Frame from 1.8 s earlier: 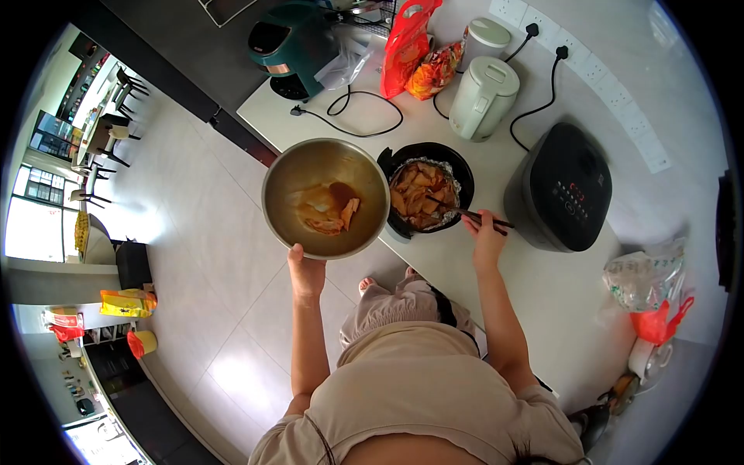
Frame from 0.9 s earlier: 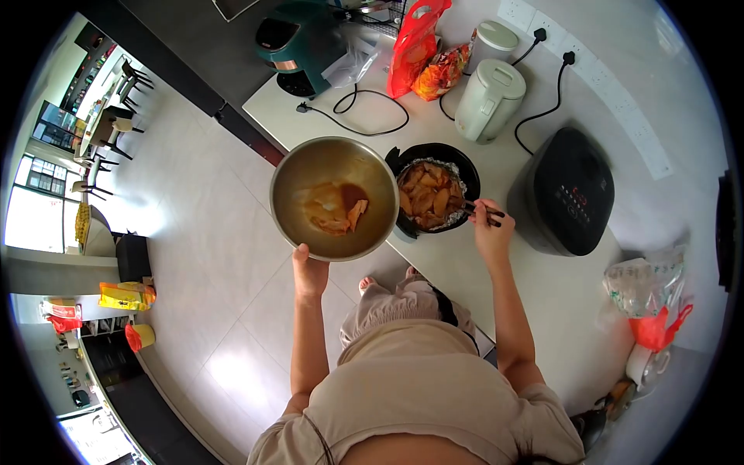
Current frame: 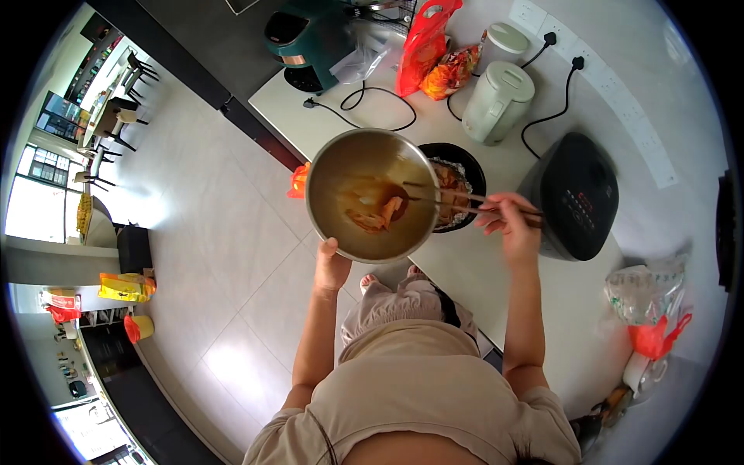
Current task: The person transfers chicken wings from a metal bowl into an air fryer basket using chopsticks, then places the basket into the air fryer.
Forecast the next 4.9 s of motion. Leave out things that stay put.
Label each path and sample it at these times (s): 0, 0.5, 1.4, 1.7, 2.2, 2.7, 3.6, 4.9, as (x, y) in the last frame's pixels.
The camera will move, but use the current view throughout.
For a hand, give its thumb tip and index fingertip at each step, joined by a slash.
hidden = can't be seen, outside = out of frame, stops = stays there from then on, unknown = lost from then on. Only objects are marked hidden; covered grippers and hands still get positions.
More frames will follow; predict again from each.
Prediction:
metal bowl: (372, 195) (360, 197) (340, 199) stops
pair of dark chopsticks: (474, 205) (480, 217) (472, 227) (481, 206) (483, 219) (478, 221) (467, 219) (479, 215)
right hand: (507, 201)/(492, 197) (492, 213)/(487, 213) (470, 217)/(466, 218) (486, 198)/(480, 198) (484, 210)/(479, 211) (473, 214)/(470, 214) (474, 215)/(468, 215) (494, 209)/(486, 209)

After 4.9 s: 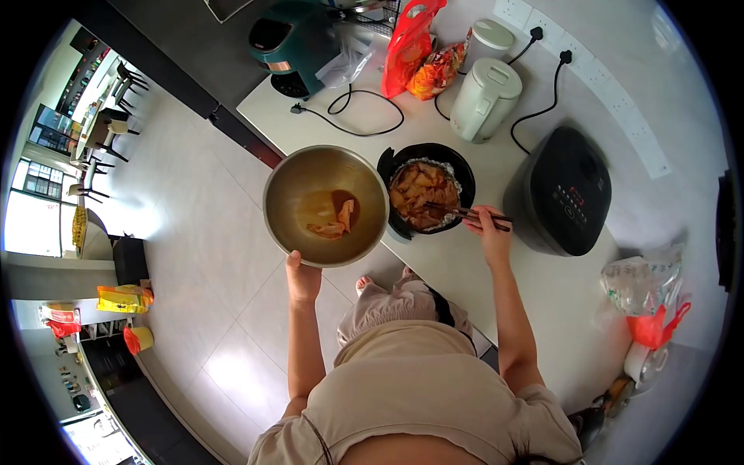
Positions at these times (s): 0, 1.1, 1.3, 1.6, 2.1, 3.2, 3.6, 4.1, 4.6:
pair of dark chopsticks: (468, 215) (443, 221) (447, 215) (455, 213) (447, 208) (430, 203) (450, 189) (465, 179) (458, 170)
right hand: (483, 208)/(475, 208) (442, 215)/(437, 215) (463, 206)/(457, 207) (467, 206)/(460, 207) (452, 205)/(446, 204) (431, 202)/(429, 196) (468, 183)/(459, 183) (481, 175)/(475, 176) (468, 163)/(461, 164)

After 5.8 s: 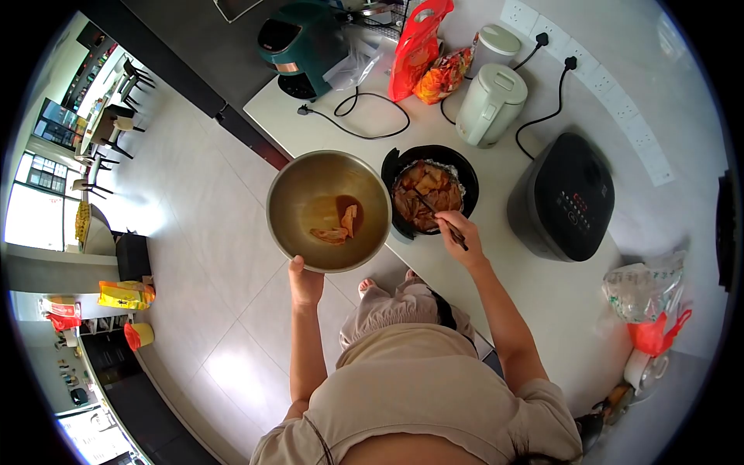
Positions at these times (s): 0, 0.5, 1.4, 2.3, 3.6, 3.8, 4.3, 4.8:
pair of dark chopsticks: (442, 219) (454, 207) (460, 200) (458, 181) (474, 186) (484, 194) (476, 193) (458, 193)
right hand: (440, 221)/(441, 216) (468, 202)/(461, 204) (469, 191)/(462, 192) (465, 173)/(460, 175) (495, 189)/(488, 187) (503, 193)/(498, 194) (487, 188)/(481, 188) (467, 184)/(460, 186)

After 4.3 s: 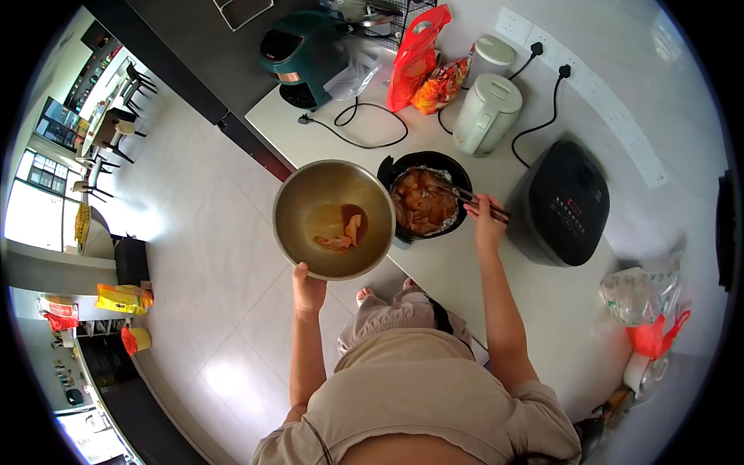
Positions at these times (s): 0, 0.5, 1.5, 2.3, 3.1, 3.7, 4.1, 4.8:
metal bowl: (335, 220) (334, 221) (338, 219) hidden (372, 219) (348, 221) (341, 226) (355, 225)
pair of dark chopsticks: (472, 200) (455, 200) (473, 212) (435, 229) (421, 227) (477, 193) (462, 196) (435, 226)
long marinated chicken piece: (335, 243) (335, 243) (335, 243) (360, 225) (355, 219) (439, 179) (434, 183) hidden
right hand: (482, 195)/(476, 195) (463, 191)/(456, 193) (475, 196)/(467, 198) (455, 220)/(443, 222) (434, 217)/(426, 220) (487, 185)/(480, 187) (465, 191)/(464, 192) (445, 213)/(436, 217)

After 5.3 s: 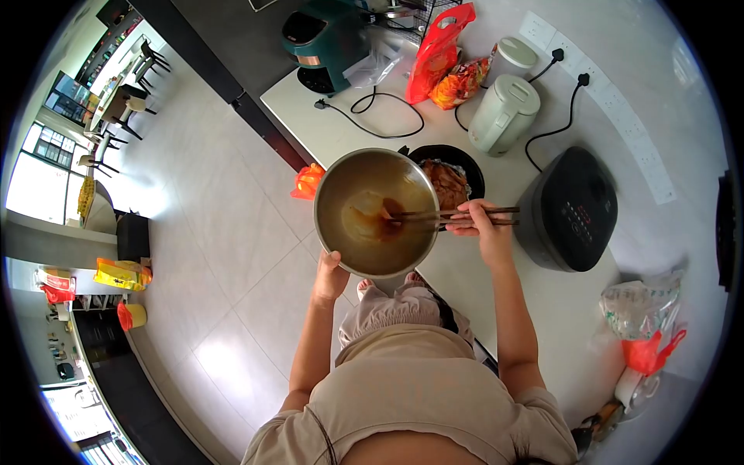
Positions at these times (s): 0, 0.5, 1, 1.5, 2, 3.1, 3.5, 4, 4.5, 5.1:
metal bowl: (377, 213) (380, 211) (357, 206) (348, 211) (442, 233) (510, 297) stops
pair of dark chopsticks: (456, 217) (459, 212) (490, 196) (479, 197) (556, 252) (520, 315) (516, 321) stops
foil-lined air fryer basket: (451, 183) (451, 183) (451, 183) (451, 183) (451, 183) (451, 183) (454, 182) (371, 185) (238, 114) (257, 37)
marinated chicken piece: (391, 213) (390, 207) (451, 185) (443, 183) hidden hidden hidden hidden hidden hidden
left hand: (334, 253)/(353, 229) (337, 249)/(355, 224) (319, 245)/(336, 223) (310, 251)/(327, 228) (393, 255)/(414, 246) (469, 291)/(471, 277) (383, 189)/(376, 182) (368, 219)/(367, 232) (269, 187)/(274, 200) (250, 105)/(256, 111)
right hand: (474, 202)/(462, 209) (483, 199)/(470, 204) (503, 189)/(496, 190) (491, 190)/(484, 190) (585, 282)/(571, 261) (544, 350)/(534, 345) (543, 358)/(533, 353) (510, 271)/(527, 270) (370, 159)/(379, 151) (340, 87)/(348, 83)

